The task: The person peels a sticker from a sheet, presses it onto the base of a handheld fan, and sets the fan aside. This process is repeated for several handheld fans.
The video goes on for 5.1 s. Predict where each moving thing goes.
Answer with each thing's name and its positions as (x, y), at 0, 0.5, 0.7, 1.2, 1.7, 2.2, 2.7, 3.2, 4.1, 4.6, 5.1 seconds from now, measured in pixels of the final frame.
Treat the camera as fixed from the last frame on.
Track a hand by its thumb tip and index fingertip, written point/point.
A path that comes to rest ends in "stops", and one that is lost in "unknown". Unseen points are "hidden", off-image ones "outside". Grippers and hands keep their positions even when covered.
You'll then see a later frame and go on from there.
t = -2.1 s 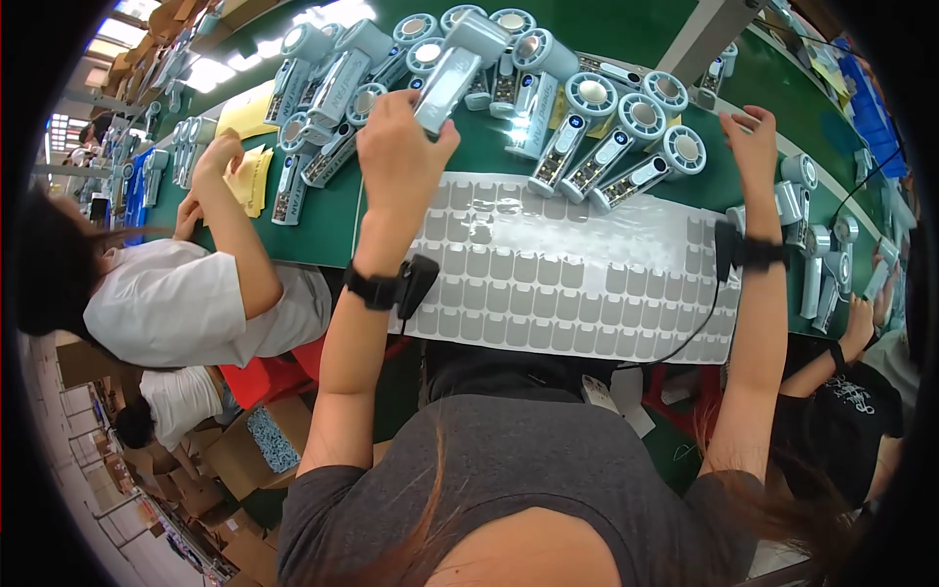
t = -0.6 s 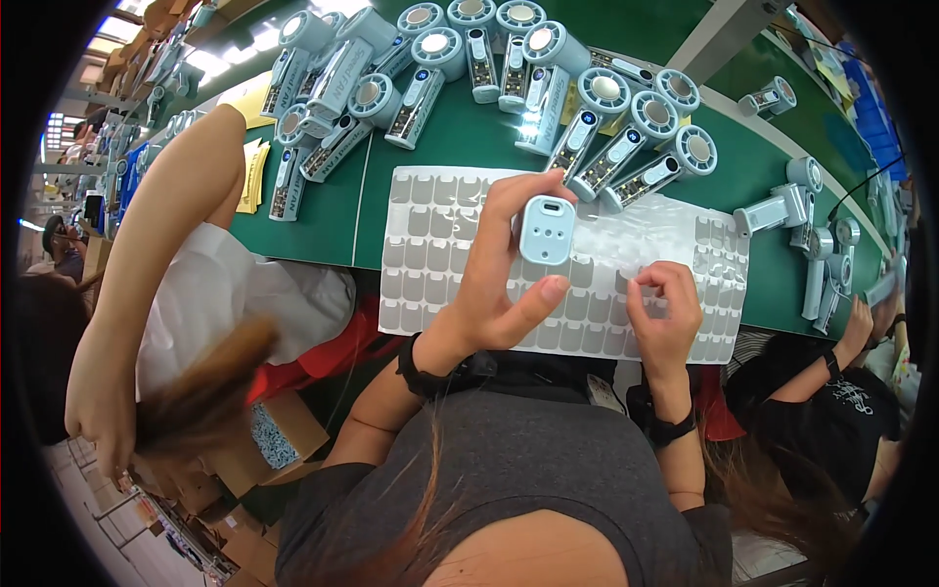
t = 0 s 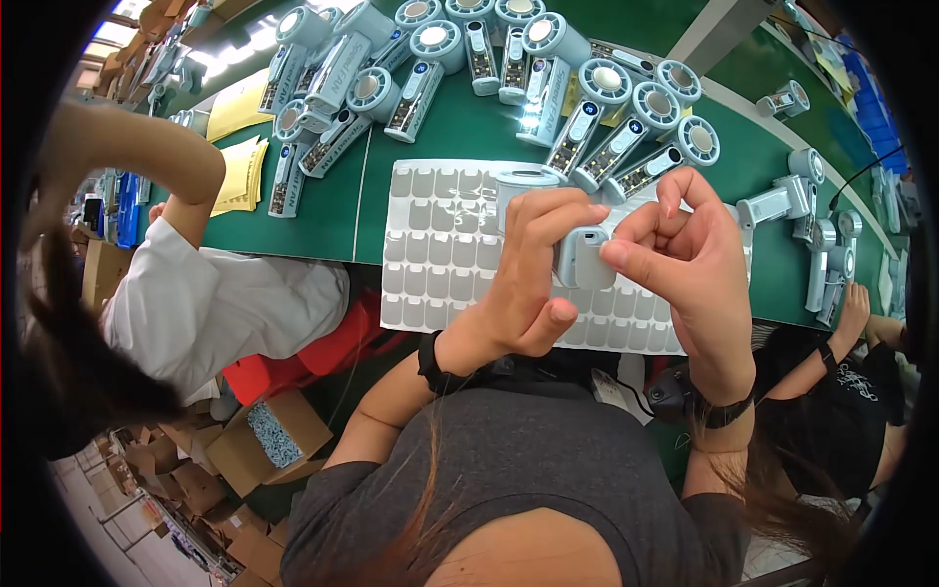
light blue handheld fan: (569, 238) (560, 224) (574, 219) (656, 228) (752, 78) (779, 96) stops
light blue handheld fan: (587, 116) (587, 116) (587, 116) (587, 116) (579, 117) (533, 171) (551, 207) (567, 224) (601, 263) (606, 258) (638, 246)
gray sticker: hidden hidden hidden hidden (647, 275) (647, 275) (647, 275) (647, 277) (609, 284) (607, 283) hidden
left hand: (574, 314)/(591, 207) (593, 296)/(596, 207) (591, 278)/(594, 206) (623, 263)/(600, 181) (546, 180)/(529, 154) (563, 197)/(498, 130) (592, 250)/(532, 160) (602, 276)/(554, 177) (615, 331)/(617, 228) (607, 323)/(618, 235) (640, 312)/(638, 224)
right hand: (611, 248)/(664, 210) (608, 246)/(671, 217) (603, 249)/(670, 220) (684, 239)/(684, 213) (740, 96)/(766, 108) (665, 272)/(665, 264) (657, 281)/(663, 271) (657, 279)/(662, 270) (627, 274)/(672, 216) (624, 275)/(679, 215) (630, 266)/(657, 222)

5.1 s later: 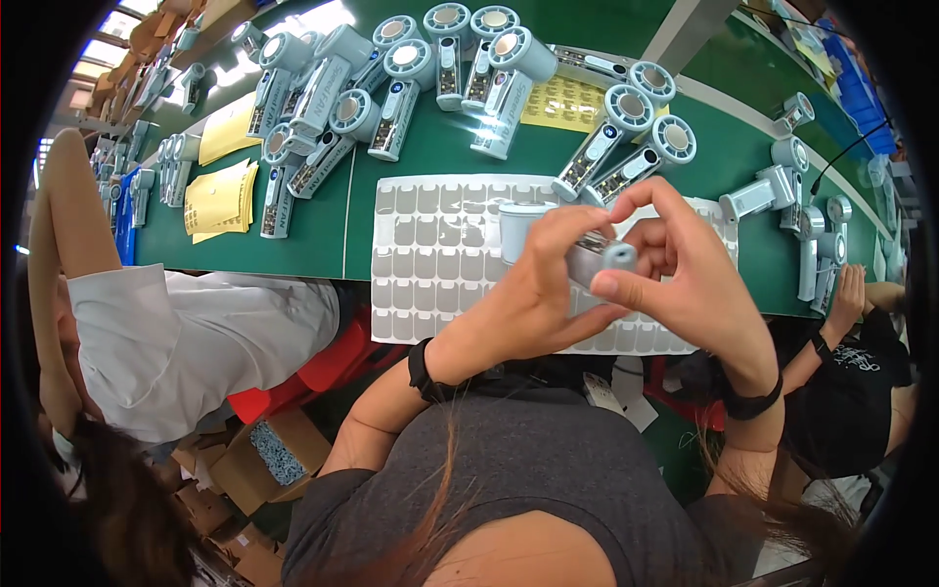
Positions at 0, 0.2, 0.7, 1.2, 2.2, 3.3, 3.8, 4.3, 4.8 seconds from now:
light blue handheld fan: (584, 252) (682, 227) (720, 65) (807, 116) stops
light blue handheld fan: (509, 91) (509, 91) (502, 108) (508, 180) (543, 230) hidden (499, 206) (588, 190) (741, 67)
gray sticker: hidden hidden (656, 276) (656, 276) (562, 248) (555, 250) (554, 246) hidden hidden
left hand: (622, 314)/(614, 226) (578, 225)/(540, 139) (493, 141)/(464, 121) (504, 184)/(444, 150) (558, 307)/(551, 183) unknown
right hand: (608, 268)/(634, 223) (736, 203)/(737, 184) (709, 85)/(734, 92) (670, 285)/(667, 271) (594, 236)/(622, 186) (579, 244)/(633, 206) (574, 239)/(631, 199) (602, 221)/(603, 211) (735, 83)/(743, 81)

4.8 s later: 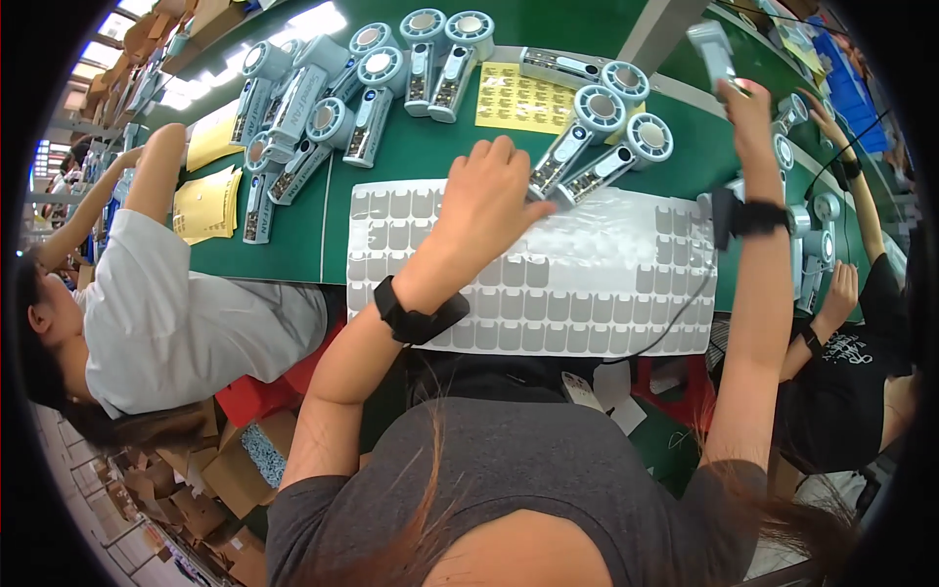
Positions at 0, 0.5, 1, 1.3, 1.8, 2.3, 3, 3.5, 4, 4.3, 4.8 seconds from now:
light blue handheld fan: (574, 139) (451, 151) (448, 175) (473, 183) (486, 199) (485, 208) (464, 202) (459, 198) (453, 192) (475, 199) (742, 91)
light blue handheld fan: hidden hidden hidden hidden hidden hidden hidden hidden (514, 130) (514, 130) (505, 150)
gray sticker: (665, 249) (665, 249) (665, 249) (664, 250) (600, 239) (495, 221) (496, 221) (495, 223) (504, 223) hidden hidden
left hand: (543, 209)/(519, 173) (463, 148)/(428, 130) (466, 187)/(403, 148) (492, 224)/(429, 146) (536, 249)/(495, 159) (552, 271)/(517, 173) (540, 267)/(517, 175) unknown
right hand: (712, 80)/(721, 78) (670, 246)/(669, 230) (673, 252)/(677, 236) (670, 254)/(676, 245) (631, 238)/(645, 222) (536, 215)/(583, 168) (538, 215)/(590, 173) (534, 220)/(589, 174) (539, 218)/(593, 177) (567, 245)/(584, 200) (773, 120)/(776, 118)

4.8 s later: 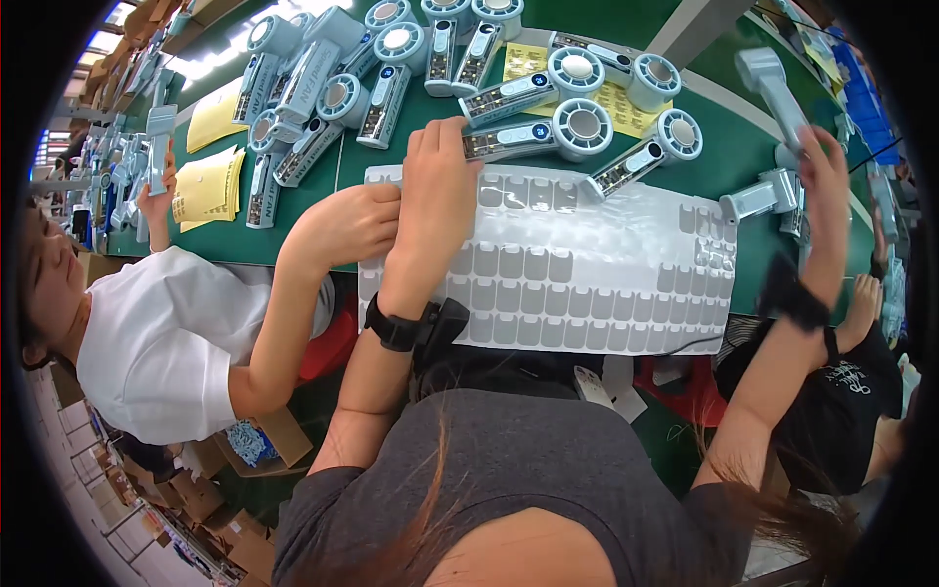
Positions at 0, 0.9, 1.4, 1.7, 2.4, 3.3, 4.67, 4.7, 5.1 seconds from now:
light blue handheld fan: (776, 100) (743, 83) (743, 83) (743, 83) (743, 83) (743, 83) hidden hidden hidden
light blue handheld fan: (538, 136) (506, 205) (536, 231) (553, 245) (556, 238) (558, 241) (729, 89) stops
light blue handheld fan: (533, 90) (533, 90) (533, 90) (533, 90) (533, 90) (533, 90) (470, 177) (468, 180) (494, 196)
gray sticker: (560, 266) (560, 266) (570, 275) (612, 281) (573, 257) (573, 260) hidden hidden hidden
left hand: (473, 169)/(465, 127) (557, 213)/(480, 172) (589, 263)/(532, 165) (586, 299)/(569, 192) (597, 307)/(582, 201) (579, 280)/(569, 199) (517, 167)/(443, 138) (518, 172)/(443, 143) (560, 225)/(479, 151)
right hand: (803, 133)/(805, 130) (585, 277)/(581, 260) (574, 273)/(581, 269) (635, 269)/(662, 217) (595, 244)/(653, 207) (601, 239)/(638, 191) (572, 269)/(566, 256) (568, 270)/(562, 256) (555, 265)/(560, 260)

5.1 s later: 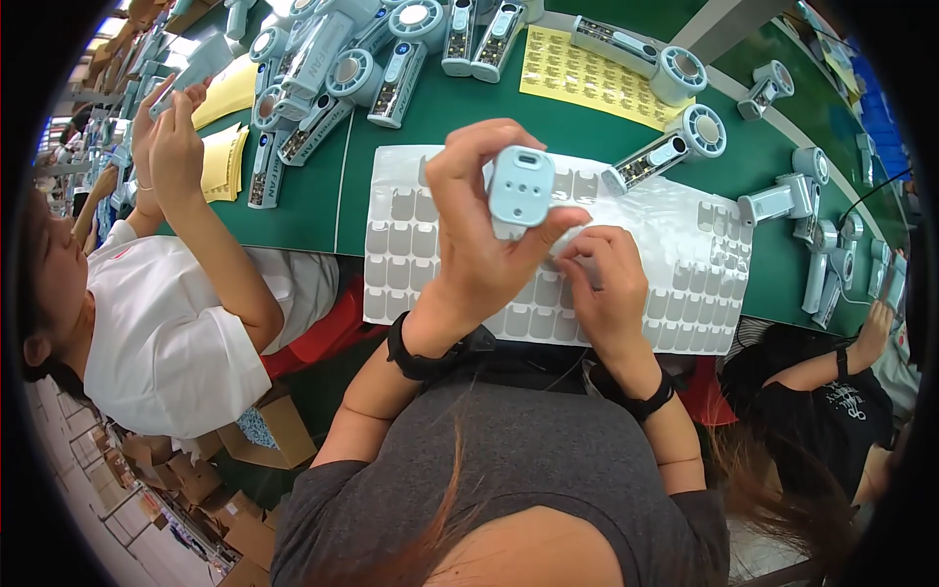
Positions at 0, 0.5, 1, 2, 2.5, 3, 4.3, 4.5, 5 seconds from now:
light blue handheld fan: (519, 188) (552, 225) (547, 218) (571, 206) (797, 99) (794, 85) stops
light blue handheld fan: (668, 148) (668, 148) (668, 148) (668, 148) (673, 149) (561, 138) (548, 180) (562, 179) (580, 146)
gray sticker: (555, 258) (583, 240) (577, 235) (618, 243) hidden hidden hidden hidden hidden
left hand: (582, 219)/(501, 136) (616, 326)/(580, 176) (619, 326)/(582, 176) (635, 272)/(621, 186) (607, 202)/(598, 164) (580, 158)/(530, 105) (607, 215)/(553, 129) (609, 208)/(554, 136) (589, 203)/(557, 155)
right hand: (569, 255)/(575, 250) (609, 238)/(645, 182) (600, 231)/(661, 172) (619, 216)/(639, 181) (806, 105)/(814, 113) (717, 108)/(728, 108) (597, 196)/(601, 187) (595, 192)/(599, 181) (593, 187)/(612, 170)

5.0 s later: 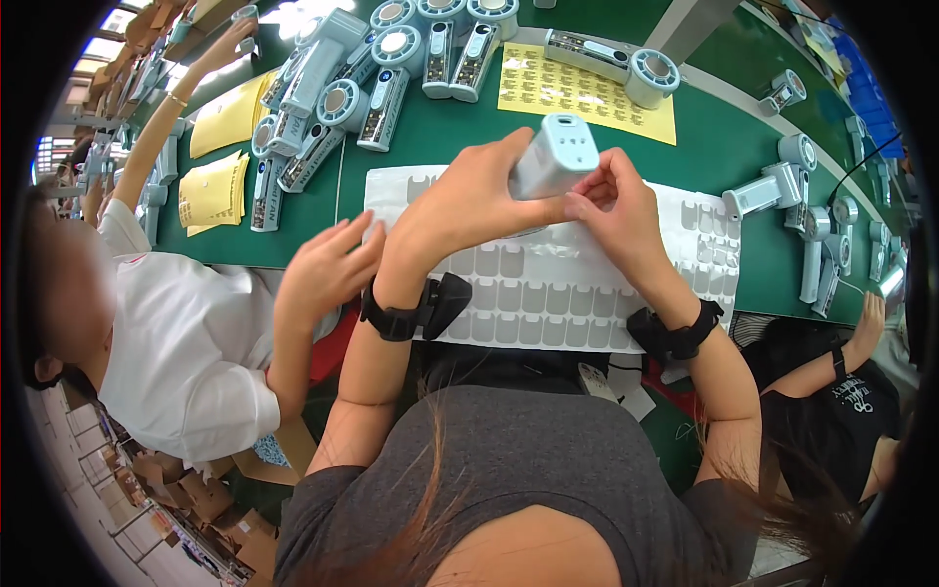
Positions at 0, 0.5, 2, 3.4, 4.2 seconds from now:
light blue handheld fan: (552, 160) (562, 196) (556, 231) (560, 238) (572, 221)
gray sticker: hidden (627, 149) (573, 244) (583, 258) hidden
left hand: (566, 213)/(536, 169) (576, 241)/(569, 166) (606, 293)/(584, 198) (595, 273)/(588, 209) (615, 238)/(625, 212)
right hand: (574, 197)/(590, 179) (644, 154)/(661, 126) (594, 238)/(650, 197) (599, 251)/(653, 212) (622, 256)/(643, 224)

